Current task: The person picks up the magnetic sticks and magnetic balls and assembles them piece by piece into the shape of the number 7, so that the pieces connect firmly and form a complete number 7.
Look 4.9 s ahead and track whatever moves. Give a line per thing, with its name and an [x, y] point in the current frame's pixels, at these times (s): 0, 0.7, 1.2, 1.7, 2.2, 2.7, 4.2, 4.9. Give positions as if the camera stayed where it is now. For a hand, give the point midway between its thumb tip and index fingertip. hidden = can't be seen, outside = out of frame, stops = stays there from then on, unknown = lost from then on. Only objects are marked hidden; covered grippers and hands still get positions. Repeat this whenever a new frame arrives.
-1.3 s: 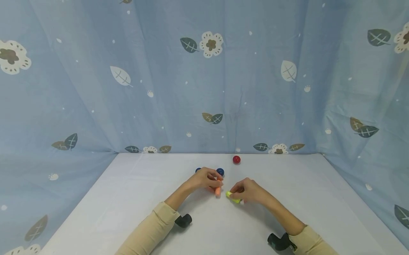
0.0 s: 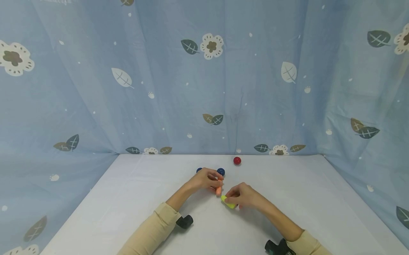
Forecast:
yellow-green magnetic stick: [228, 202] [225, 203] [222, 204] [220, 205] [219, 205] [219, 203] stops

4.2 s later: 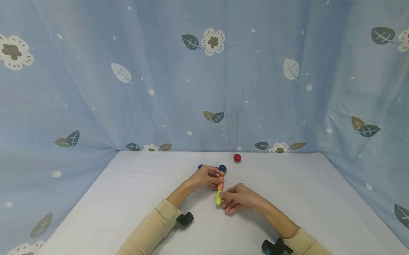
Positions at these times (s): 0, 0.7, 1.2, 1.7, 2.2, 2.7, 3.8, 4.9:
right hand: [219, 200] [225, 195] [233, 190] [237, 185] [238, 179] [239, 172] [243, 167] [239, 162]

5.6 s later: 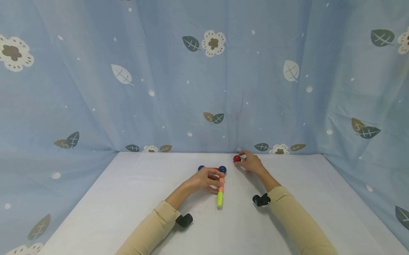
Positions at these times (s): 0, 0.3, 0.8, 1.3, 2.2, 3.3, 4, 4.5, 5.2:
red magnetic ball: [237, 159] [237, 159] [238, 159] [238, 160] [242, 163] [241, 172] [239, 175] [239, 178] [239, 182]
right hand: [237, 160] [237, 161] [237, 161] [237, 161] [241, 165] [240, 174] [238, 179] [237, 181] [237, 186]

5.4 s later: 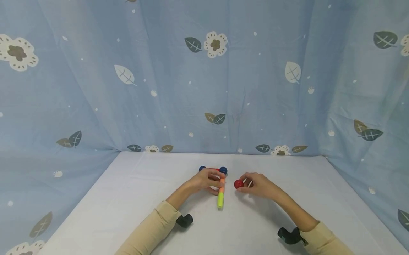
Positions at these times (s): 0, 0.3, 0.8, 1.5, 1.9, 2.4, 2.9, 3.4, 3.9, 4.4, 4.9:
red magnetic ball: [239, 185] [237, 188] [236, 194] [232, 200] [231, 202] [229, 206] [227, 210] [224, 212] [222, 212] [221, 212] [218, 212]
right hand: [237, 189] [237, 193] [235, 198] [232, 205] [230, 207] [228, 211] [225, 216] [223, 219] stops

